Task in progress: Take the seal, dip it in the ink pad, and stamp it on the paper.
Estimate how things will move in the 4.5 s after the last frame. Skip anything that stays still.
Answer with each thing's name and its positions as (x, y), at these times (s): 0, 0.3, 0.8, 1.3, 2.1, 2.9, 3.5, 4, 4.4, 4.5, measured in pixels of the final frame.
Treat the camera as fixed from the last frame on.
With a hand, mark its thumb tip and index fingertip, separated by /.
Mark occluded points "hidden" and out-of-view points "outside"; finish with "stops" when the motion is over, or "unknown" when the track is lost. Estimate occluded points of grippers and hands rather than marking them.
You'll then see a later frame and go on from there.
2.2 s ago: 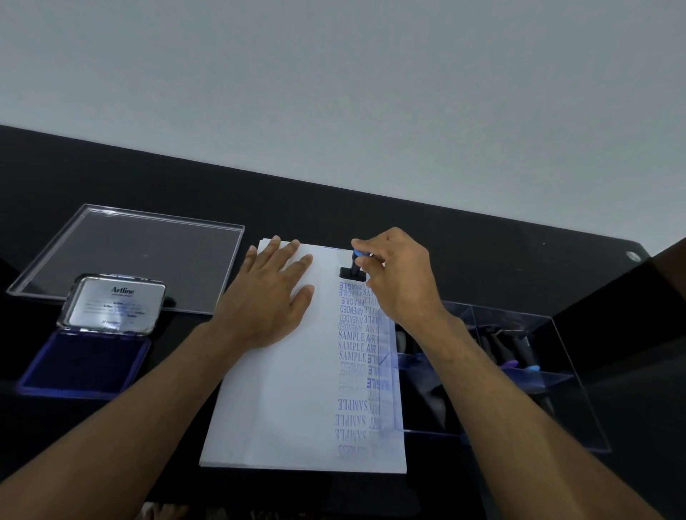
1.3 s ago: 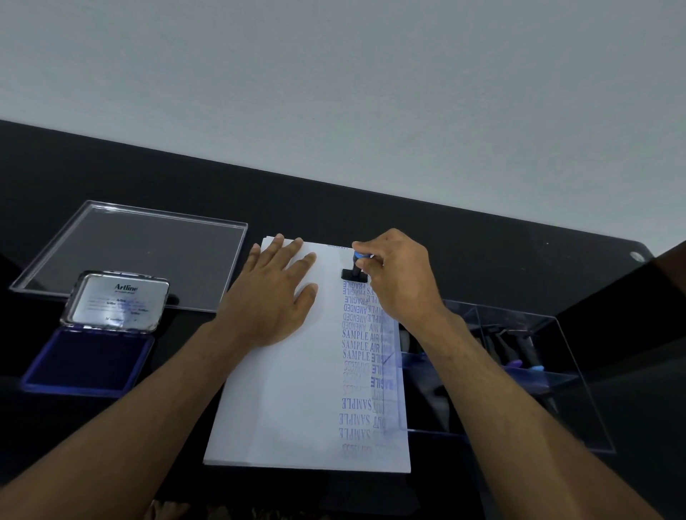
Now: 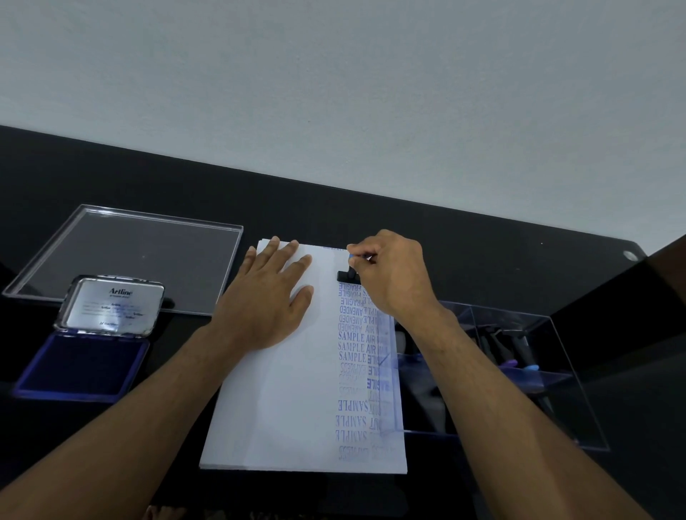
black stamp with light blue cap: (350, 272) (350, 272) (354, 268) (384, 257) (383, 261) (305, 274) (72, 345) (43, 359) (31, 370) (32, 370)
left hand: (310, 286)/(307, 254) (309, 285)/(306, 254) (310, 285)/(307, 254) (308, 286)/(306, 253) (309, 285)/(306, 253) (246, 297)/(241, 256) (19, 384)/(24, 329) (6, 401)/(10, 345) stops
right hand: (356, 254)/(353, 246) (356, 253)/(352, 247) (363, 248)/(359, 239) (405, 247)/(407, 238) (398, 250)/(400, 241) (321, 261)/(318, 248) (62, 347)/(58, 316) (42, 359)/(42, 346) (19, 356)/(26, 351) (19, 352)/(23, 350)

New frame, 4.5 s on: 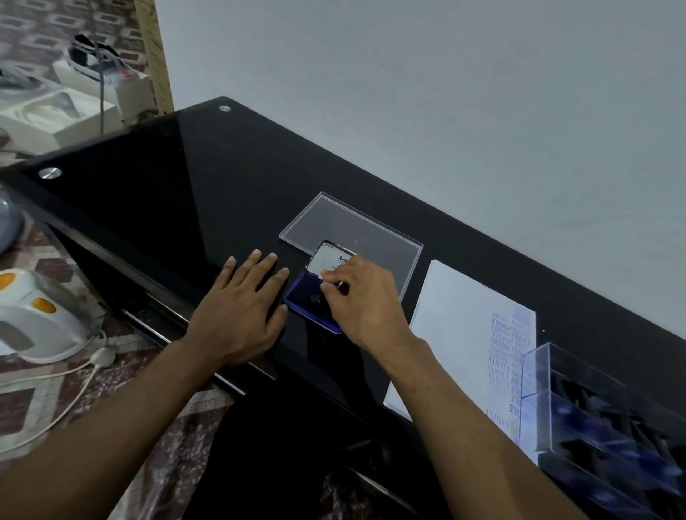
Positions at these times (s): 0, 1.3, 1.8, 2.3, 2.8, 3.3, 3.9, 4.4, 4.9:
black stamp with light blue cap: (324, 289) (324, 288) (381, 297) (492, 339) (536, 325) (525, 306) (517, 306) stops
left hand: (286, 303)/(282, 269) (286, 303)/(282, 270) (327, 303)/(322, 266) (439, 335)/(437, 297) (483, 331)/(475, 297) (484, 309)/(475, 281) stops
right hand: (327, 276)/(319, 276) (328, 276)/(322, 269) (385, 290)/(380, 275) (503, 331)/(502, 318) (547, 320)/(549, 305) (534, 298)/(535, 285) (526, 296)/(525, 286) (522, 296)/(521, 287) (526, 291)/(522, 286)

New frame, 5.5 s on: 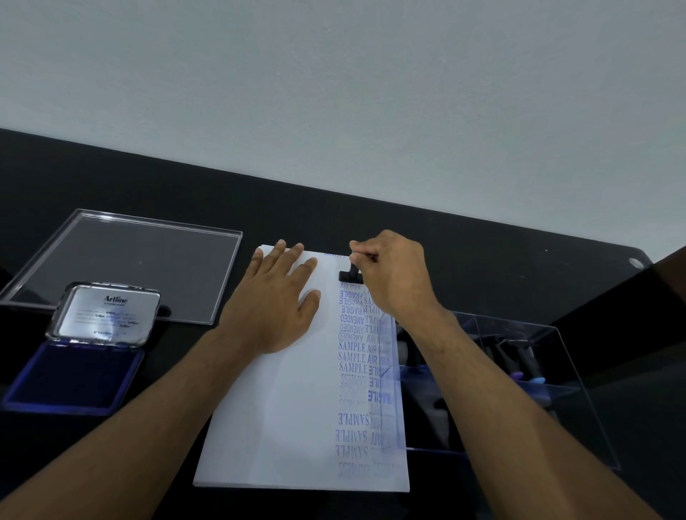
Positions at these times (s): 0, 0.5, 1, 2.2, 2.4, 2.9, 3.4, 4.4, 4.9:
black stamp with light blue cap: (353, 272) (352, 273) (352, 273) (386, 264) (385, 264) (312, 274) (145, 333) (27, 374) (30, 377)
left hand: (316, 290)/(310, 260) (316, 290)/(310, 259) (318, 290)/(311, 258) (317, 290)/(311, 258) (317, 291)/(310, 258) (257, 295)/(253, 253) (65, 391)/(67, 330) outside outside
right hand: (355, 250)/(354, 243) (356, 252)/(354, 243) (357, 251)/(355, 243) (407, 253)/(407, 242) (404, 252)/(407, 242) (326, 263)/(325, 250) (149, 331)/(138, 312) (21, 367)/(17, 341) (23, 365)/(22, 346)

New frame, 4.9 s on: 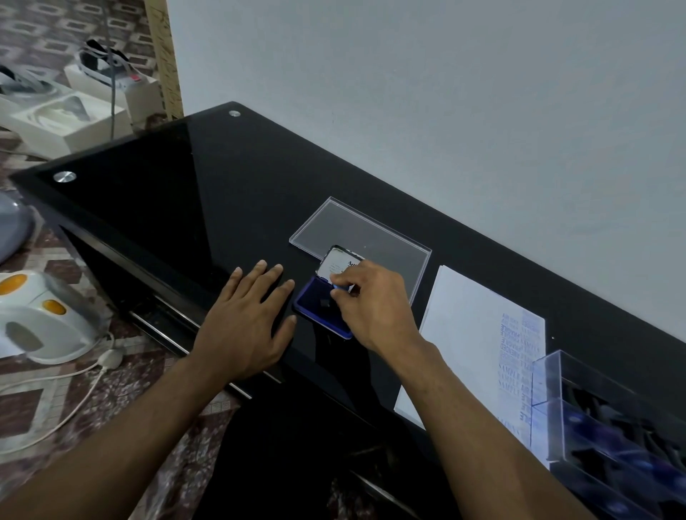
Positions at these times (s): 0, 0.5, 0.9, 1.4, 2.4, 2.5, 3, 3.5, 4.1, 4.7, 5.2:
black stamp with light blue cap: (333, 294) (332, 295) (332, 295) (378, 295) (545, 318) (544, 313) (531, 304) (527, 307) stops
left hand: (294, 315)/(289, 282) (293, 315)/(288, 282) (293, 315)/(288, 282) (321, 312)/(316, 273) (486, 322)/(487, 295) (490, 317)/(489, 292) (489, 314)/(485, 296) stops
right hand: (336, 286)/(333, 274) (338, 289)/(335, 279) (339, 286)/(334, 277) (379, 292)/(379, 275) (556, 311)/(558, 298) (554, 305)/(556, 295) (539, 294)/(541, 282) (534, 298)/(536, 285) (531, 297)/(533, 285) (534, 295)/(531, 292) (532, 296)/(529, 294)

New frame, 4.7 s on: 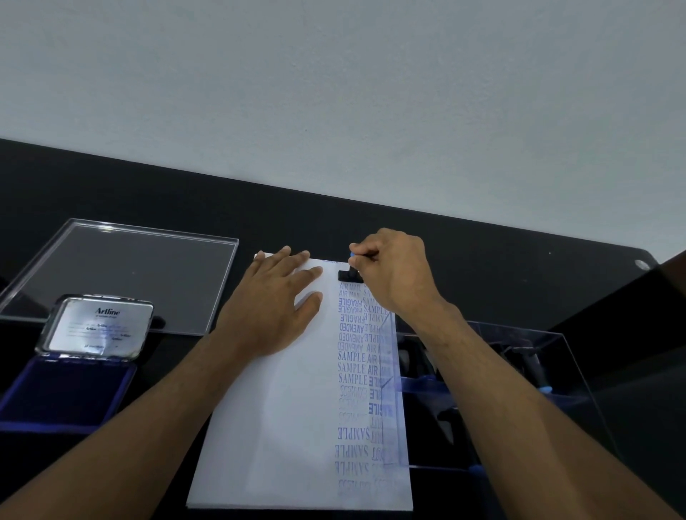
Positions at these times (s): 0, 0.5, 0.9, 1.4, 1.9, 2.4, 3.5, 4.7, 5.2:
black stamp with light blue cap: (352, 271) (351, 273) (352, 273) (350, 273) (351, 272) (392, 258) (428, 315) (440, 417) (471, 445)
left hand: (316, 293)/(316, 269) (316, 293)/(316, 269) (316, 293)/(316, 268) (316, 293)/(316, 268) (316, 293)/(316, 269) (316, 293)/(317, 268) (365, 347)/(356, 303) (423, 446)/(411, 371) (512, 459)/(496, 393)
right hand: (355, 253)/(354, 249) (355, 254)/(353, 252) (357, 250)/(352, 250) (356, 254)/(353, 255) (357, 250)/(353, 254) (415, 243)/(412, 237) (469, 312)/(462, 291) (466, 427)/(454, 430) (601, 466)/(582, 465)

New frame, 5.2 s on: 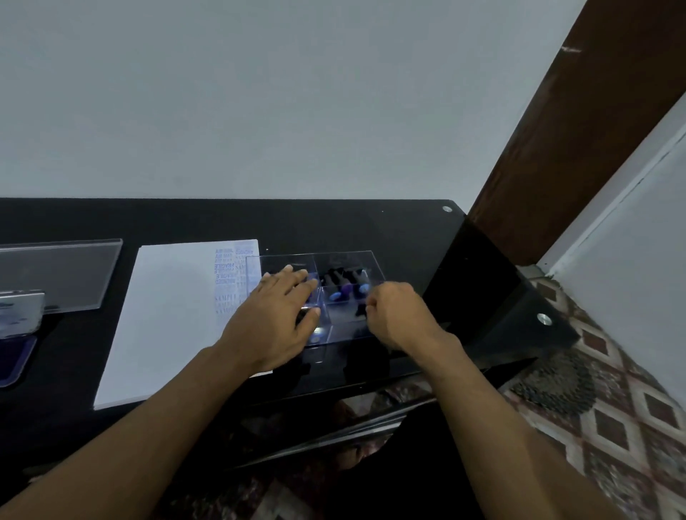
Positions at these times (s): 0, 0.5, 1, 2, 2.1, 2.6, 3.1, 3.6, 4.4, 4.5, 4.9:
black stamp with purple cap: (363, 312) (363, 312) (347, 318) (341, 287) (319, 285) (106, 302) outside outside outside outside outside
left hand: (314, 310)/(312, 284) (314, 313)/(314, 288) (314, 312)/(312, 287) (300, 307)/(295, 281) (277, 305)/(273, 279) (89, 336)/(90, 303) outside outside outside stops
right hand: (378, 308)/(372, 313) (362, 307)/(345, 306) (338, 309)/(339, 315) (338, 287)/(340, 276) (318, 284)/(320, 278) (140, 294)/(139, 285) outside outside outside outside outside

